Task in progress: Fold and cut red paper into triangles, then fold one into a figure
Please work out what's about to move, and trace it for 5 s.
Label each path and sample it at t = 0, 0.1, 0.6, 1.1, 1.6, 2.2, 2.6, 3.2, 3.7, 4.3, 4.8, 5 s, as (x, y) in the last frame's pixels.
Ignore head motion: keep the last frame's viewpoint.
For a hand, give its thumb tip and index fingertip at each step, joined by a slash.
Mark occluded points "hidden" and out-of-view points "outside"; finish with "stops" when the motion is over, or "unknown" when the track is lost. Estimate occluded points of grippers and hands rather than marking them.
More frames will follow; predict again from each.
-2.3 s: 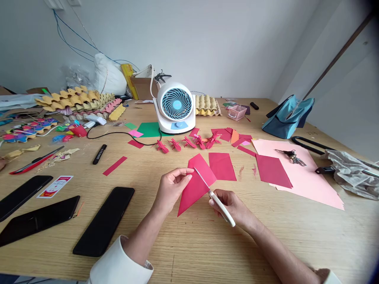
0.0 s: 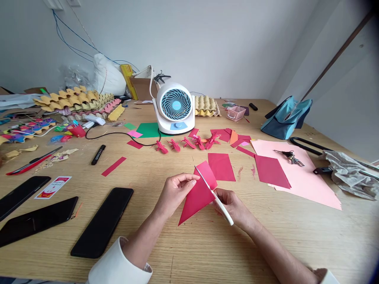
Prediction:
white-handled scissors: (216, 197) (216, 197) (235, 175) (256, 174) (256, 174) (260, 178) stops
folded red paper triangle: (195, 198) (196, 198) (183, 182) (179, 173) (172, 168) (168, 172) stops
short red paper strip: (208, 174) (207, 177) (210, 190) (210, 190) (210, 190) (206, 194) (208, 196) (209, 197) (215, 178) (234, 151) stops
left hand: (197, 181)/(199, 179) (197, 181)/(199, 180) (181, 174)/(183, 169) (175, 172)/(179, 166) (184, 176)/(177, 164) (196, 183)/(197, 176) (203, 196)/(208, 184) (202, 195)/(208, 190) (199, 183)/(201, 174) (196, 184)/(200, 178) stops
right hand: (206, 200)/(215, 206) (206, 200)/(215, 206) (233, 180)/(238, 184) (256, 176)/(262, 179) (257, 177)/(262, 178) (213, 198)/(209, 198) (209, 206)/(207, 197) (211, 200)/(210, 193) (223, 185)/(219, 178) (239, 160)/(239, 155) (216, 183)/(215, 165) (218, 167)/(220, 155)

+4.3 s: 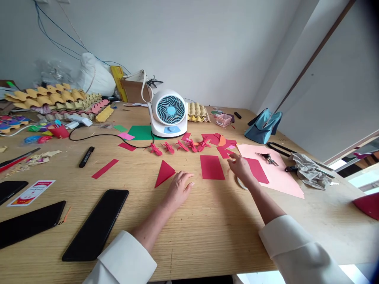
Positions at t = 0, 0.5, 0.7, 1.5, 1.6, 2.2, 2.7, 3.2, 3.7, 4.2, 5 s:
red paper sheet: (212, 167) (212, 167) (210, 169) (202, 182) (202, 182) (203, 185) (193, 180) (188, 174) (190, 176) (187, 172) (195, 185)
left hand: (191, 182)/(194, 177) (190, 183)/(194, 178) (190, 183)/(194, 179) (193, 190)/(195, 182) (193, 190)/(196, 181) (200, 187)/(198, 189) (191, 176)/(190, 178) (180, 168)/(177, 165) (182, 169)/(179, 166) (181, 175)/(179, 168) (187, 180)/(186, 181)
right hand: (228, 160)/(227, 156) (208, 182)/(207, 165) (209, 168)/(211, 156) (204, 176)/(208, 169) (203, 176)/(207, 168) (207, 174)/(207, 171) (202, 180)/(205, 184) (214, 171)/(209, 164) (208, 181)/(201, 176) (214, 175)/(209, 163) (207, 177)/(207, 178)

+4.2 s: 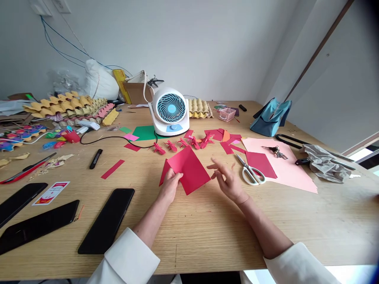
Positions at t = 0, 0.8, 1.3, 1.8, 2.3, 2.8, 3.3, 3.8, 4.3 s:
red paper sheet: (189, 170) (198, 182) (199, 173) (199, 176) (194, 190) (191, 199) (192, 197) (193, 198) (194, 193)
left hand: (184, 173)/(182, 166) (190, 178)/(189, 179) (188, 176)/(191, 177) (197, 185)/(195, 180) (194, 180)/(191, 177) (194, 186)/(191, 188) (192, 184)/(197, 185) (198, 185)/(195, 190) (196, 180)/(192, 184)
right hand: (216, 173)/(211, 160) (210, 174)/(211, 176) (216, 170)/(212, 166) (211, 176)/(207, 173) (212, 187)/(200, 184) (209, 199)/(204, 197) (205, 191)/(209, 192) (204, 190)/(209, 188) (208, 182)/(212, 183)

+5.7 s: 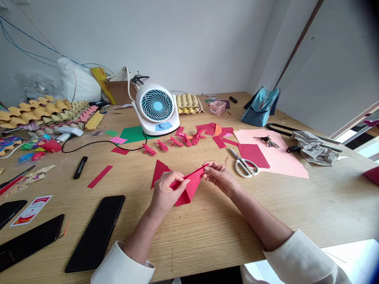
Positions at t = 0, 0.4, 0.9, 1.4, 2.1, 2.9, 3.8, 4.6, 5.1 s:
red paper sheet: (188, 188) (188, 186) (189, 186) (189, 185) (188, 185) (186, 186) (185, 199) stops
left hand: (187, 180)/(183, 183) (187, 180)/(183, 184) (187, 180)/(183, 184) (186, 180)/(183, 184) (185, 178)/(182, 182) (183, 178)/(180, 177) (188, 186)/(190, 177) (189, 189)/(188, 192) (190, 190)/(187, 193)
right hand: (205, 169)/(205, 167) (207, 167)/(206, 167) (208, 165)/(207, 167) (208, 165)/(207, 167) (208, 165)/(207, 168) (205, 167)/(206, 170) (198, 186)/(201, 190) (196, 187)/(198, 188) (200, 177)/(203, 180)

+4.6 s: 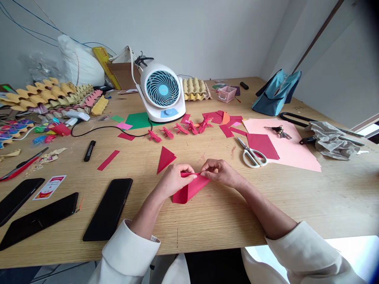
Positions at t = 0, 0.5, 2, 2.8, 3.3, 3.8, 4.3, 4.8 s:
left hand: (195, 176)/(193, 179) (195, 176)/(192, 179) (193, 174)/(191, 175) (192, 178)/(193, 180) (191, 177)/(191, 169) (202, 196)/(206, 183) (214, 205)/(211, 183) (225, 210)/(213, 183)
right hand: (201, 174)/(203, 175) (205, 165)/(208, 168) (200, 175)/(204, 177) (202, 178)/(204, 181) (202, 177)/(196, 180) (203, 175)/(196, 179) stops

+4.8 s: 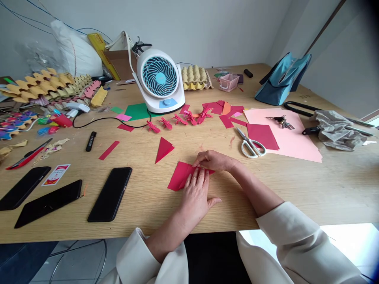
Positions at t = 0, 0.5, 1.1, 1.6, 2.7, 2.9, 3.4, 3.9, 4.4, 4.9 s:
left hand: (220, 198)/(209, 172) (223, 198)/(210, 172) (225, 199)/(210, 171) (220, 205)/(205, 177) (209, 207)/(196, 181) (198, 211)/(186, 186) (180, 202)/(180, 192) (182, 184)/(175, 181) (184, 184)/(176, 179) (186, 181)/(184, 178)
right hand: (202, 165)/(193, 169) (204, 165)/(193, 169) (203, 165)/(192, 168) (201, 164)/(193, 169) (200, 171)/(188, 173) (200, 170)/(188, 173) (200, 171)/(188, 173) (197, 171)/(191, 163) (198, 169)/(195, 161) (202, 169)/(197, 162)

